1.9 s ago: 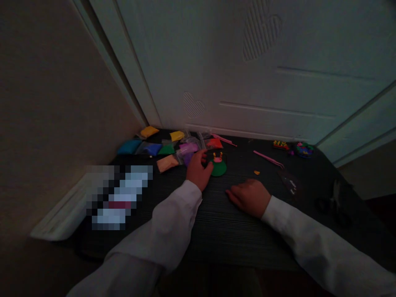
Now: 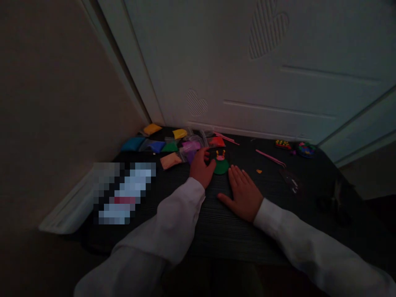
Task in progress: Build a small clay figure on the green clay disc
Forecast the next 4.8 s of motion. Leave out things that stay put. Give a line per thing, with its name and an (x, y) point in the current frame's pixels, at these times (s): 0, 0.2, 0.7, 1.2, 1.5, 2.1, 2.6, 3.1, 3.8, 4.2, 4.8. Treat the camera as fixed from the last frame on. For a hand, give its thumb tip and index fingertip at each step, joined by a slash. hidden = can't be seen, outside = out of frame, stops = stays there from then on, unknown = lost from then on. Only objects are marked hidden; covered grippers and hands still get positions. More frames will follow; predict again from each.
left hand: (214, 160)/(210, 149) (214, 160)/(210, 149) (214, 161)/(210, 148) (214, 161)/(210, 148) (213, 161)/(208, 147) (214, 161)/(208, 147) (213, 161)/(208, 147) (212, 162)/(215, 156) (213, 161)/(213, 152) (226, 171)/(230, 158) (242, 189)/(243, 187)
right hand: (223, 193)/(231, 168) (226, 185)/(237, 163) (222, 186)/(233, 163) (227, 177)/(242, 159) (224, 180)/(237, 161) (222, 183)/(234, 162) (224, 178)/(237, 160) (223, 178)/(238, 160) (237, 169)/(249, 151) (251, 192)/(251, 183) (248, 192)/(245, 187)

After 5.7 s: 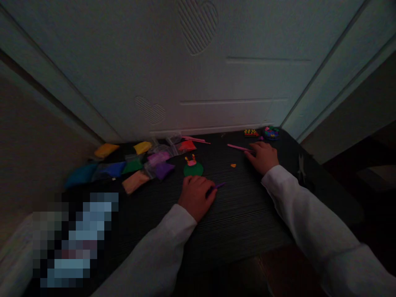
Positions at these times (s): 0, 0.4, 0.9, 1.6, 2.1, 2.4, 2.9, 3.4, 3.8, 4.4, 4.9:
clear plastic protractor: hidden hidden (264, 165) (224, 185) (220, 185) (220, 187) (245, 175) (252, 178) (235, 193) (261, 167) hidden
long purple clay strip: (217, 187) (216, 187) (217, 188) (216, 187) (217, 187) (215, 188) (210, 191) (201, 188) (184, 188) (161, 189) (161, 189)
left hand: (215, 190)/(215, 189) (215, 191)/(215, 189) (215, 191)/(215, 189) (214, 191)/(215, 189) (217, 191)/(217, 188) (216, 190)/(216, 188) (212, 191)/(214, 189) (204, 189)/(205, 186) (170, 194)/(171, 188) (216, 197)/(218, 192) (200, 181)/(201, 177)
right hand: (247, 152)/(251, 145) (246, 153)/(248, 146) (263, 170)/(271, 165) (231, 188)/(226, 176) (226, 188)/(221, 177) (226, 191)/(221, 181) (255, 168)/(257, 159) (256, 170)/(255, 161) (238, 185)/(234, 175) (262, 159)/(263, 153) (257, 157)/(258, 149)

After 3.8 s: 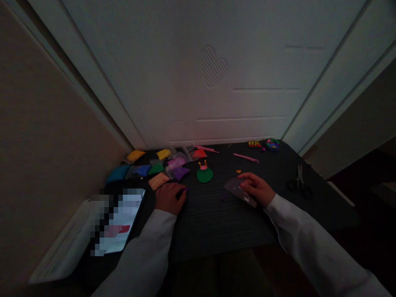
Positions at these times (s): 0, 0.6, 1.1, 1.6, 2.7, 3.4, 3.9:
clear plastic protractor: (240, 191) (262, 173) hidden hidden hidden hidden hidden
long purple clay strip: (198, 187) (179, 187) stops
left hand: (186, 192)/(187, 187) (224, 196)/(225, 193) (212, 181)/(212, 178) (213, 176)/(215, 174) (212, 175)/(211, 184) (216, 178)/(217, 174) (215, 179)/(213, 181)
right hand: (242, 186)/(239, 178) (263, 165)/(264, 162) (259, 164)/(260, 158) (236, 169)/(233, 164) stops

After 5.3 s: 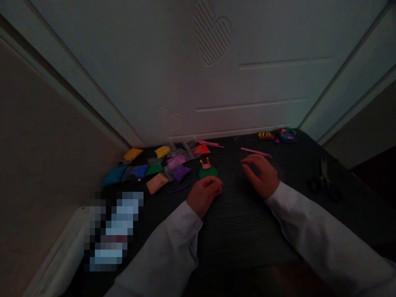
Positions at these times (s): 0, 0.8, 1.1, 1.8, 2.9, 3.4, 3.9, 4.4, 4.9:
small purple clay piece: hidden hidden (239, 167) (229, 190) hidden hidden hidden hidden hidden
left hand: (221, 182)/(221, 185) (225, 187)/(223, 180) (217, 178)/(222, 184) (212, 175)/(217, 178) (210, 175)/(214, 181) (197, 169)/(201, 179) (191, 168)/(197, 178) stops
right hand: (246, 168)/(242, 163) (245, 169)/(242, 163) (243, 173)/(239, 167) (233, 194)/(231, 188) (245, 219)/(237, 199) (219, 201)/(219, 179) (212, 211)/(215, 179) (213, 201)/(220, 173) (216, 198)/(222, 171)

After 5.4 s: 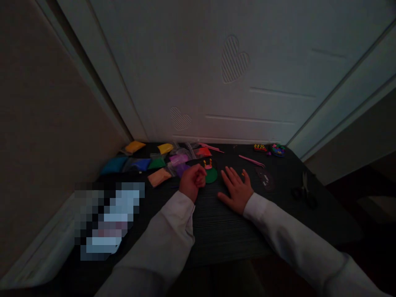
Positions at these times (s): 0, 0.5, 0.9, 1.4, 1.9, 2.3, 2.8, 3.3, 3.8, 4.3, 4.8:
clear plastic protractor: (266, 180) (263, 177) (266, 179) (266, 192) (260, 199) (247, 189) (237, 198) (237, 198) (233, 203) (237, 196) (232, 205)
left hand: (200, 166)/(204, 174) (207, 169)/(210, 176) (208, 170)/(210, 176) (209, 170)/(211, 176) stops
right hand: (217, 197)/(220, 174) (261, 184)/(263, 169) (265, 184)/(267, 173) (274, 185)/(266, 178) (273, 182)/(254, 184) (250, 202)/(250, 182) (239, 211)/(237, 193) (240, 212)/(237, 196) (237, 215)/(235, 198) (237, 209)/(236, 195) (235, 213)/(233, 198)

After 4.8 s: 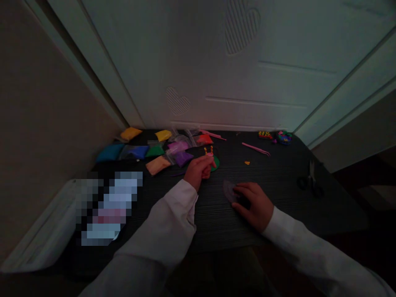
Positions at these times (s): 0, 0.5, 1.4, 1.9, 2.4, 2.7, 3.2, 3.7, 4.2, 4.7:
clear plastic protractor: (234, 193) (240, 182) (236, 183) (235, 191) (237, 190) (234, 185) (237, 183) (231, 192) (234, 185) (236, 187)
left hand: (213, 158)/(214, 166) (213, 158)/(214, 166) (213, 159)/(214, 166) (231, 188)/(233, 185) (232, 188)/(235, 184) (227, 176)/(227, 177) (225, 174)/(226, 175) (225, 175)/(226, 176) (222, 177)/(228, 178) (227, 191)/(235, 189)
right hand: (237, 201)/(235, 186) (238, 195)/(238, 182) (236, 196)/(235, 183) (236, 204)/(236, 187) (240, 207)/(240, 189) (240, 199)/(239, 187) (240, 198)/(239, 187) (239, 203)/(237, 192) (240, 200)/(238, 189) (245, 205)/(238, 193)

